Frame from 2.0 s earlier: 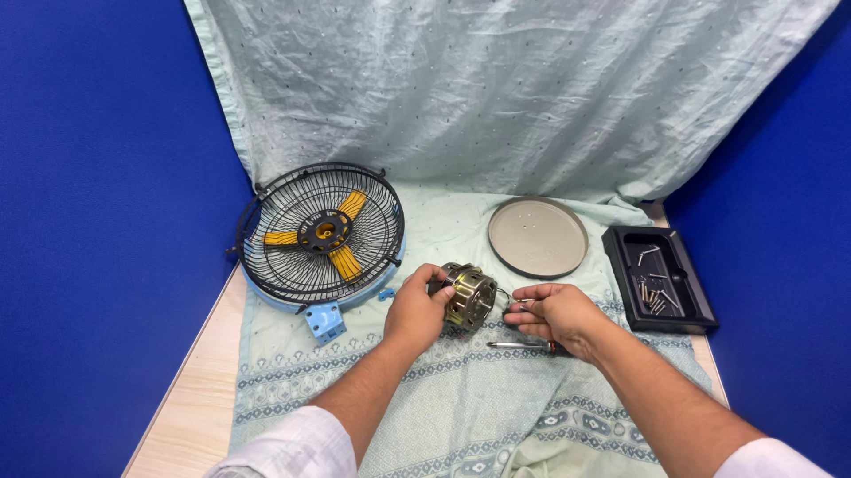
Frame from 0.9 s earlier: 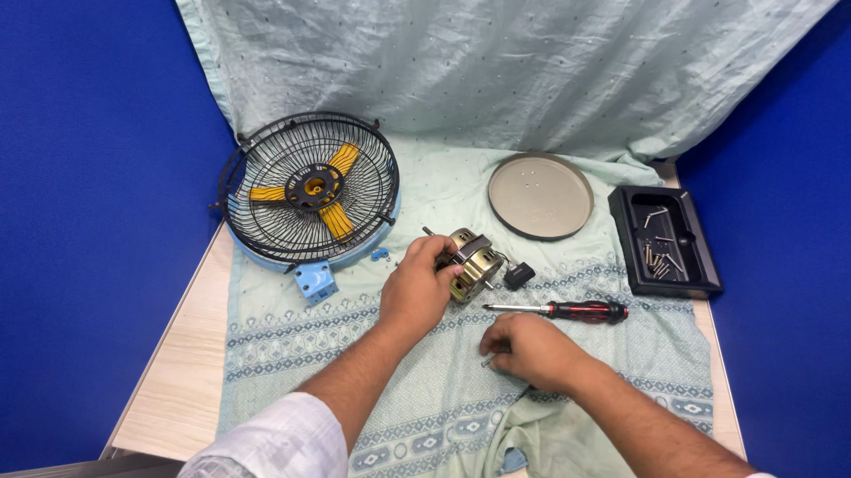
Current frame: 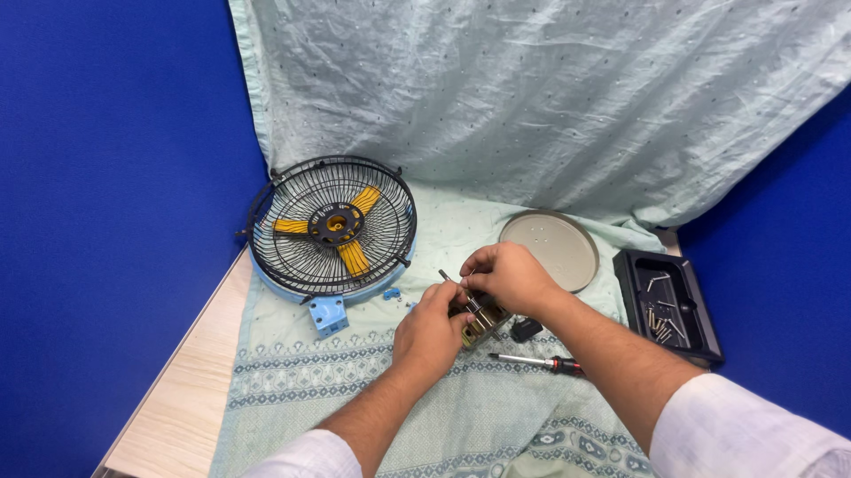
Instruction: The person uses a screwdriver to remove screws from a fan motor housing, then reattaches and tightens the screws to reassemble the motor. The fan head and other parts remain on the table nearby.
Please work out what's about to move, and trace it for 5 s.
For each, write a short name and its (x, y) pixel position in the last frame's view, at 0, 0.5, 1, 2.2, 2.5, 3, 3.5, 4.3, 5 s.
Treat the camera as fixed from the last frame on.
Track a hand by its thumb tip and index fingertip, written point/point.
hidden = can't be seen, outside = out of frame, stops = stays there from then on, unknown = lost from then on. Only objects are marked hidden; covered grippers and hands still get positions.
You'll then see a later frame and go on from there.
left hand: (471, 316)/(459, 302) (468, 315)/(448, 297) (469, 316)/(448, 294) (470, 318)/(462, 300) (471, 318)/(462, 302) (469, 317)/(463, 300) (459, 324)/(456, 299) (462, 337)/(455, 310) (470, 341)/(468, 316)
right hand: (467, 283)/(466, 278) (461, 287)/(454, 282) (463, 291)/(460, 287) (565, 316)/(565, 314) (543, 389)/(540, 384) (502, 347)/(499, 332) (464, 268)/(464, 265) (407, 293)/(412, 284) (442, 275)/(440, 273)

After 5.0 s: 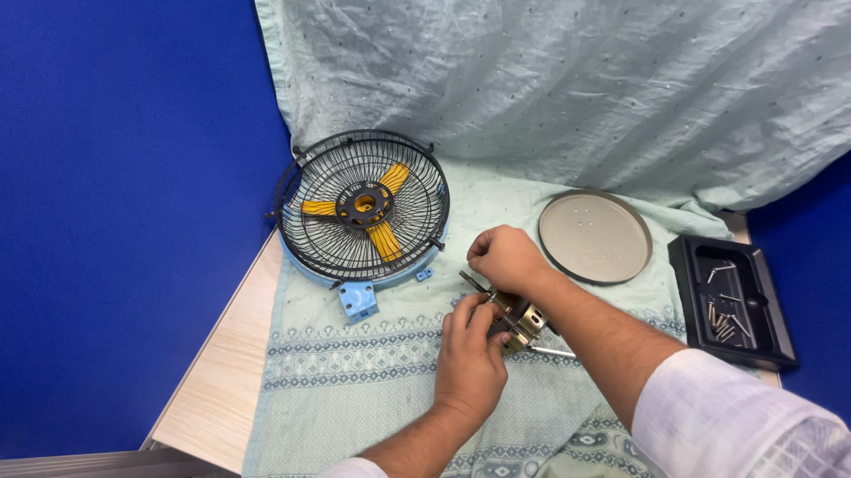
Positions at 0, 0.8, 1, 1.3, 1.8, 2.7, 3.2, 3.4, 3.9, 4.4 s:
brass-colored fan motor with black capacitor: (513, 319) (506, 312) (510, 309) (513, 312) (513, 314) (503, 308) (505, 301) stops
left hand: (500, 339)/(499, 313) (496, 338)/(491, 314) (493, 342)/(489, 314) (505, 336)/(497, 315) (514, 342)/(497, 327) (507, 329)/(488, 319) stops
right hand: (472, 265)/(471, 262) (447, 252)/(455, 248) (466, 243)/(474, 243) (532, 261)/(531, 264) (535, 330)/(532, 334) (522, 323)/(520, 328) (523, 319)/(524, 329) (523, 317)/(536, 331) (525, 326)/(532, 327) (525, 312)/(525, 325)

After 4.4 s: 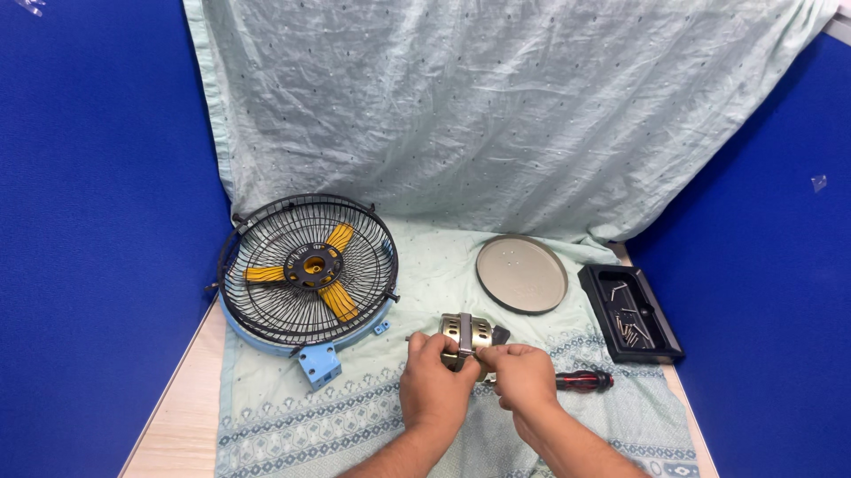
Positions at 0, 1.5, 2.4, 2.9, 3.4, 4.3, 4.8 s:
right hand: (481, 348)/(481, 359) (476, 351)/(478, 366) (478, 348)/(480, 365) (483, 365)/(486, 357) (481, 354)/(480, 359) stops

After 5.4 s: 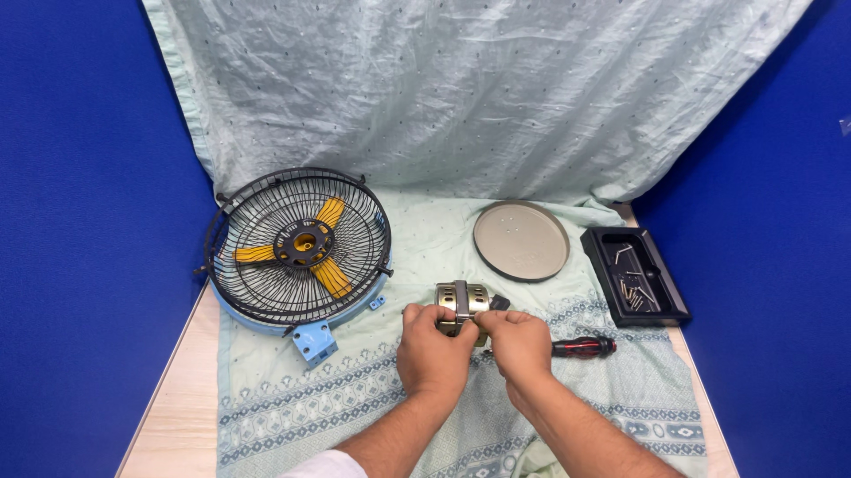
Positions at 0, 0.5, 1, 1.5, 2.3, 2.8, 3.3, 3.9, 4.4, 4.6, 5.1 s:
small metal screw: (469, 317) (471, 317) (470, 329) stops
left hand: (473, 324)/(452, 321) (475, 327)/(454, 326) (473, 334)/(452, 332) (471, 345)/(453, 342) stops
right hand: (482, 314)/(478, 323) (481, 317)/(489, 333) (477, 330)/(484, 336) (480, 332)/(479, 344) (478, 339)/(484, 339) (479, 339)/(479, 343) (478, 335)/(486, 341) (481, 333)/(477, 340) (481, 341)/(484, 338) stops

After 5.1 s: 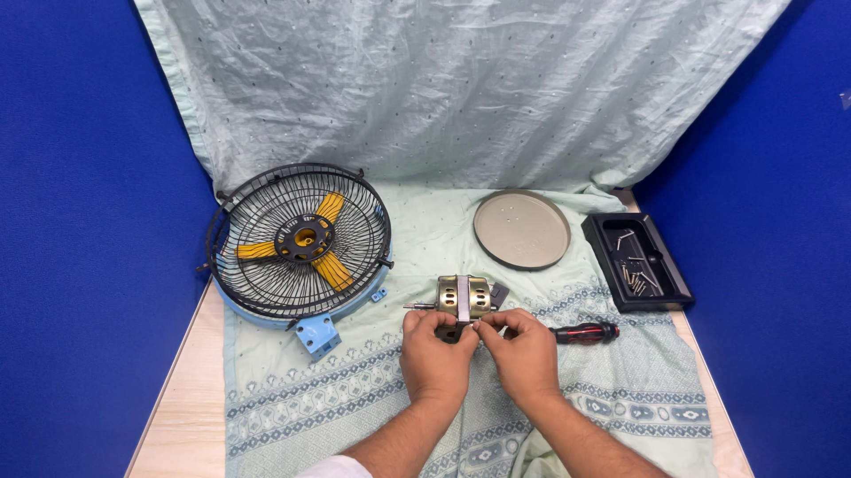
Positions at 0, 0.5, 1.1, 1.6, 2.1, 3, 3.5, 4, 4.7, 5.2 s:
small metal screw: (473, 323) (476, 324) (475, 325) (474, 326) (475, 325) (474, 324) (477, 322) hidden hidden (492, 333)
right hand: (481, 327)/(485, 324) (483, 325)/(480, 328) (484, 330)/(484, 323) (481, 326)/(483, 328) (478, 325)/(477, 325) (480, 327)/(484, 326) (483, 316)/(484, 329) (502, 340)/(501, 354) (499, 364)/(502, 361) (498, 334)/(498, 342)

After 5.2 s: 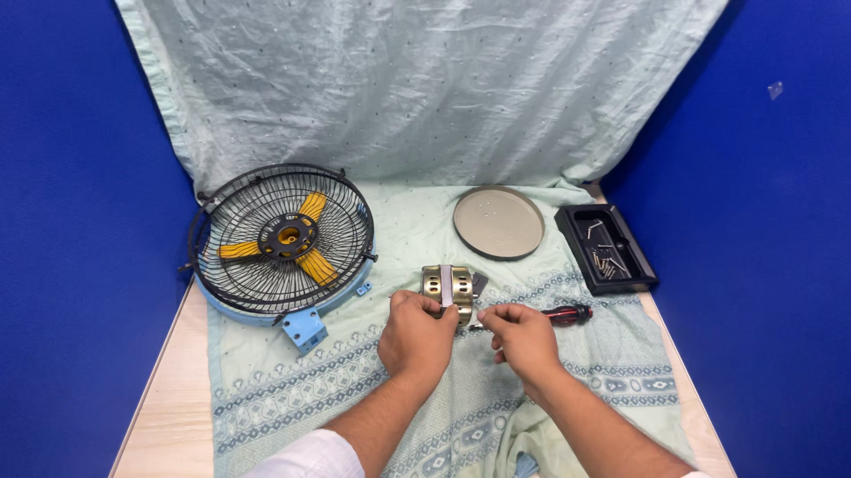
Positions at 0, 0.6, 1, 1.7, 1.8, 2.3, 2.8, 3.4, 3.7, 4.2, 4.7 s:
small metal screw: (475, 316) (459, 303) (461, 308) (461, 306) (461, 306) hidden hidden hidden hidden (464, 307) (462, 308)
right hand: (481, 317)/(481, 324) (463, 302)/(466, 305) (462, 305)/(463, 313) (467, 303)/(466, 311) (466, 301)/(467, 309) (466, 298)/(466, 309) (466, 295)/(467, 304) (461, 292)/(471, 307) (463, 288)/(474, 311) (468, 306)/(468, 309) (468, 305)/(465, 309)

